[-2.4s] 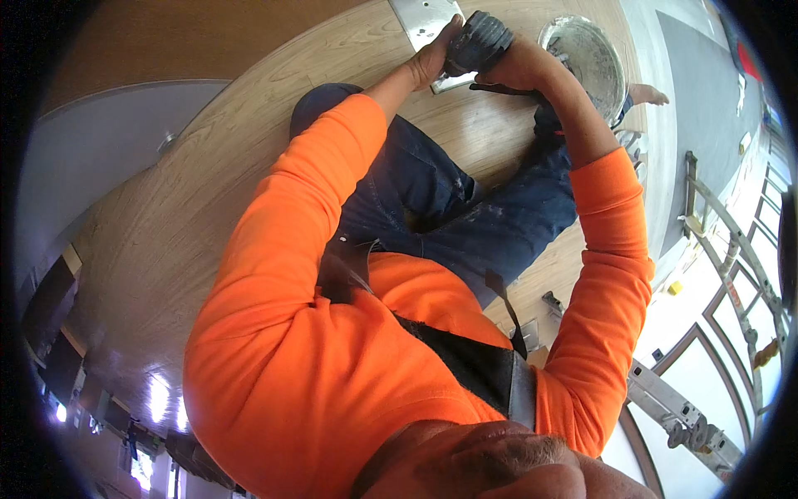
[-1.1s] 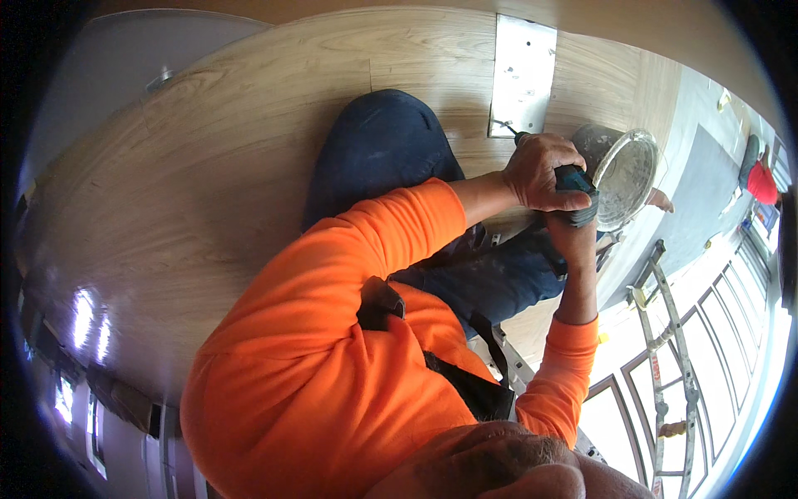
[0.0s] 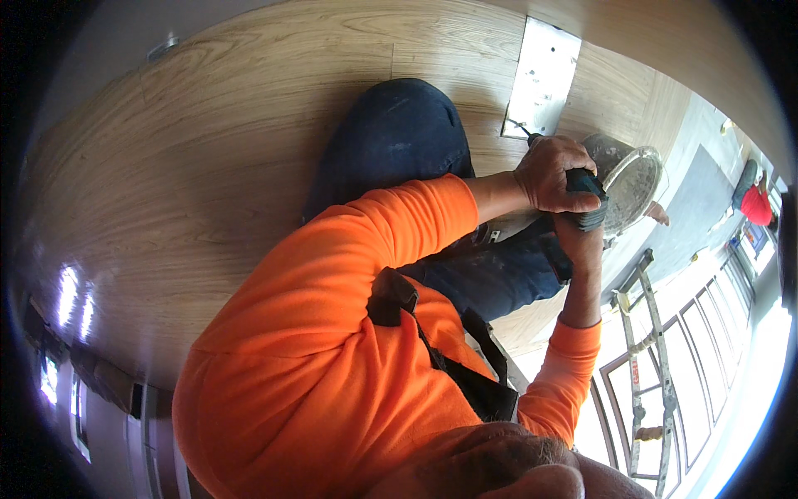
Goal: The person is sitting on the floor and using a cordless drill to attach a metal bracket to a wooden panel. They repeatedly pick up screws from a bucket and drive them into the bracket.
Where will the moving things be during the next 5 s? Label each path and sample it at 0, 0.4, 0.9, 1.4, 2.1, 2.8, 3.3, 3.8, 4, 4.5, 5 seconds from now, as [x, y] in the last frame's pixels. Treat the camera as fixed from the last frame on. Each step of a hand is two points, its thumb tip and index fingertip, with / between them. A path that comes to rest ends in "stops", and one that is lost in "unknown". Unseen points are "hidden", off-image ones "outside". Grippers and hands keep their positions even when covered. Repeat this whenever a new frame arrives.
blue and black cordless drill: [579, 192] [582, 191] [580, 192] [586, 173] [563, 248] [546, 213] [546, 209] stops
small metal screw: [515, 124] [515, 124] [515, 124] [515, 124] hidden hidden hidden [500, 89] [500, 89] [502, 90] [508, 101]
left hand: [595, 213]/[589, 175] [596, 211]/[590, 174] [594, 214]/[589, 176] [598, 159]/[592, 151] [501, 107]/[509, 92] [491, 87]/[484, 77] [511, 92]/[499, 79] [496, 79]/[497, 68] [495, 79]/[500, 71] [497, 81]/[501, 73] [502, 93]/[506, 90]
right hand: [556, 200]/[564, 183] [558, 199]/[565, 182] [553, 206]/[561, 189] [558, 181]/[569, 155] [542, 248]/[553, 234] [534, 214]/[529, 199] [534, 206]/[528, 199] [532, 204]/[525, 196] stops

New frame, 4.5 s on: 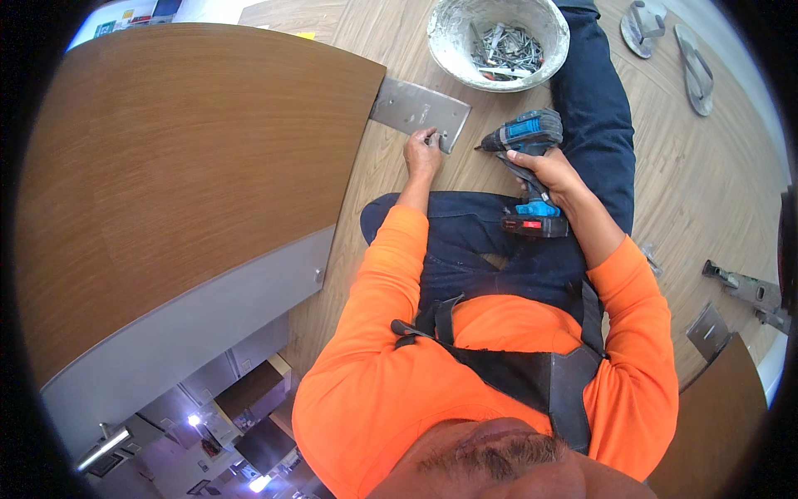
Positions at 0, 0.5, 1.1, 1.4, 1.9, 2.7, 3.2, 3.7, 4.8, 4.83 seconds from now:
blue and black cordless drill: [527, 132] [527, 132] [527, 131] [527, 131] [507, 127] [499, 127] [503, 124] [483, 128] [506, 122] [505, 124]
left hand: [436, 135]/[433, 129] [442, 135]/[442, 130] [444, 137]/[448, 132] [444, 138]/[450, 126] [448, 137]/[447, 114] [447, 138]/[451, 117] [449, 137]/[452, 118] [450, 137]/[452, 118] [451, 138]/[443, 129] [452, 138]/[445, 130]

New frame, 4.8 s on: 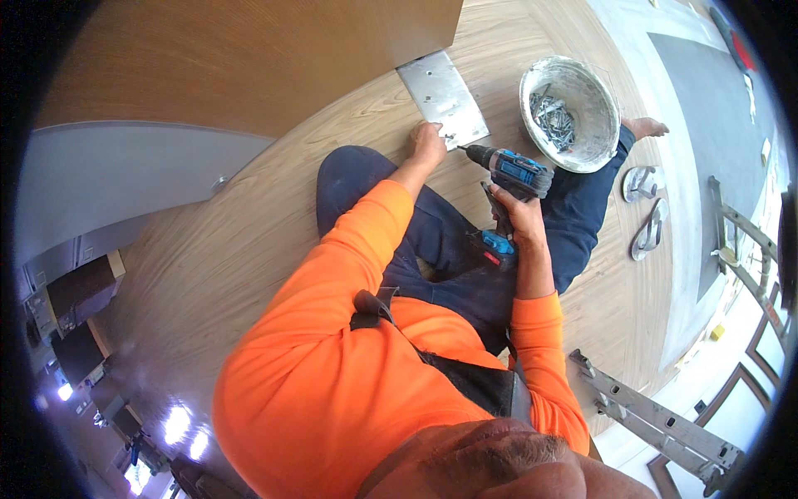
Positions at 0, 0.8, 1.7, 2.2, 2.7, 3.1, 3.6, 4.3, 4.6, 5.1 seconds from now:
blue and black cordless drill: [517, 172] [521, 172] [519, 169] [517, 164] [509, 147] [512, 146] [535, 163] [520, 159] [517, 157] [501, 132]
left hand: [442, 138]/[440, 127] [452, 139]/[451, 136] [448, 138]/[449, 136] [452, 140]/[455, 138] [452, 140]/[458, 138] [518, 145]/[506, 108] [465, 120]/[465, 111] [460, 147]/[465, 143] stops
right hand: [495, 187]/[498, 183] [495, 185]/[499, 180] [494, 183]/[498, 179] [492, 181]/[496, 178] [491, 171]/[497, 153] [491, 174]/[494, 153] [514, 185]/[519, 171] [497, 176]/[503, 169] [495, 175]/[502, 166] [491, 161]/[486, 136]

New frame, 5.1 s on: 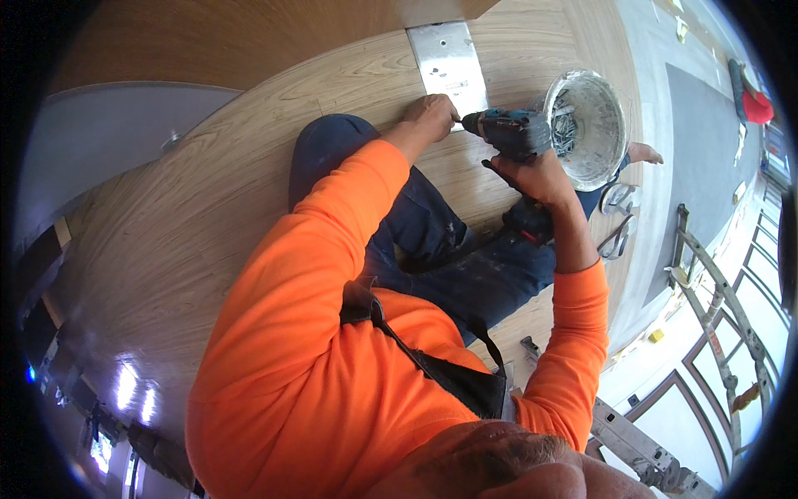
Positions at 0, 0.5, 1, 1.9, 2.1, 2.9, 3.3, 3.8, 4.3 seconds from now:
blue and black cordless drill: [514, 132] [521, 143] [534, 166] [533, 165] [533, 164] [530, 156] stops
left hand: [448, 121]/[456, 119] [552, 168]/[539, 125] [554, 196]/[550, 150] [557, 196]/[551, 149] [556, 195]/[550, 147] [550, 189]/[534, 146] stops
right hand: [496, 160]/[496, 131] [498, 170]/[500, 146] [512, 190]/[518, 164] [508, 186]/[514, 163] [508, 186]/[513, 166] [500, 181]/[506, 166] stops

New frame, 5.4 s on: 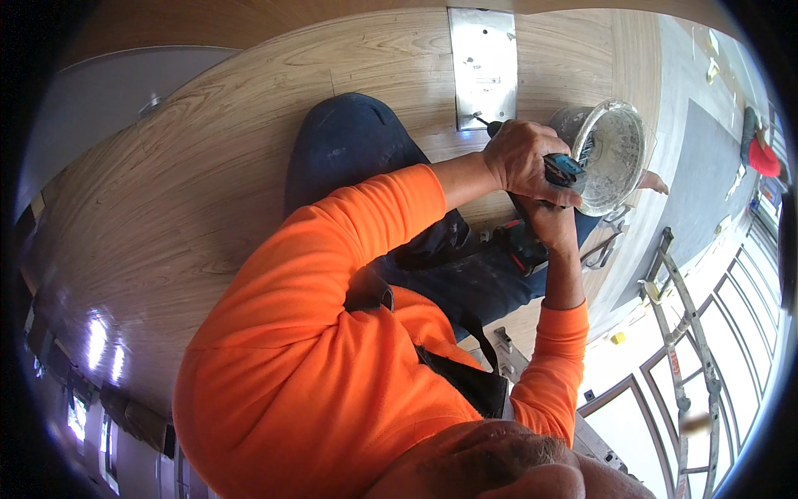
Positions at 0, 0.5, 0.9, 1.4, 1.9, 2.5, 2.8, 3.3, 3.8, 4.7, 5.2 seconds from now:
blue and black cordless drill: [554, 167] [552, 170] [546, 174] [542, 175] [533, 180] [530, 178] [524, 180] [513, 194] [512, 191] [508, 190] [505, 186]
left hand: [574, 209]/[561, 161] [570, 207]/[558, 161] [560, 215]/[554, 163] [556, 215]/[551, 163] [546, 221]/[545, 165] [537, 223]/[543, 166] [542, 222]/[548, 169] [523, 229]/[531, 185] [523, 227]/[529, 179] [518, 226]/[524, 178] [515, 221]/[522, 172]
right hand: [519, 186]/[523, 171] [517, 187]/[523, 170] [512, 194]/[518, 177] [512, 195]/[518, 176] [514, 197]/[517, 179] [510, 197]/[512, 181] [498, 195]/[504, 181] [492, 206]/[500, 190] stops

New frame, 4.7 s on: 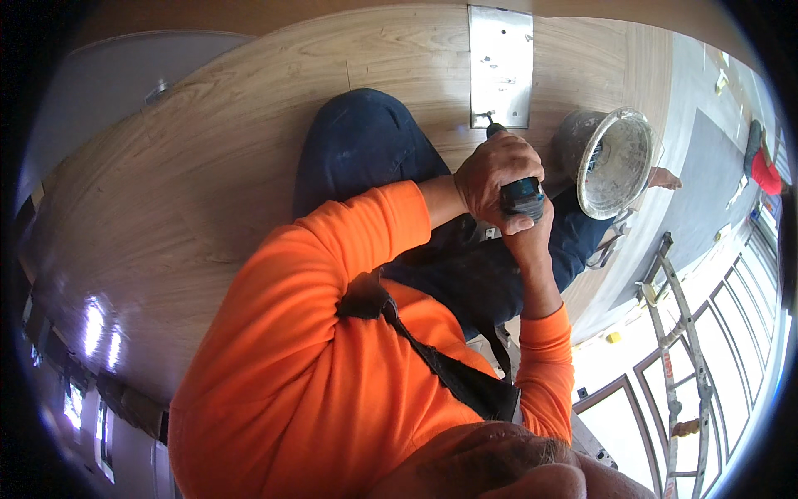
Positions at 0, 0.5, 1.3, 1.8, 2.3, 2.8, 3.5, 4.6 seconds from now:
blue and black cordless drill: [519, 191] [516, 187] [483, 163] [481, 160] stops
left hand: [527, 227]/[536, 180] [526, 222]/[535, 175] [509, 185]/[516, 159] [510, 187]/[516, 160] [509, 187]/[513, 155] stops
right hand: [501, 200]/[513, 183] [501, 200]/[511, 187] [465, 185]/[489, 158] [459, 190]/[485, 159] [456, 190]/[485, 158] [454, 194]/[482, 159] [451, 191]/[483, 157] [452, 186]/[478, 156]

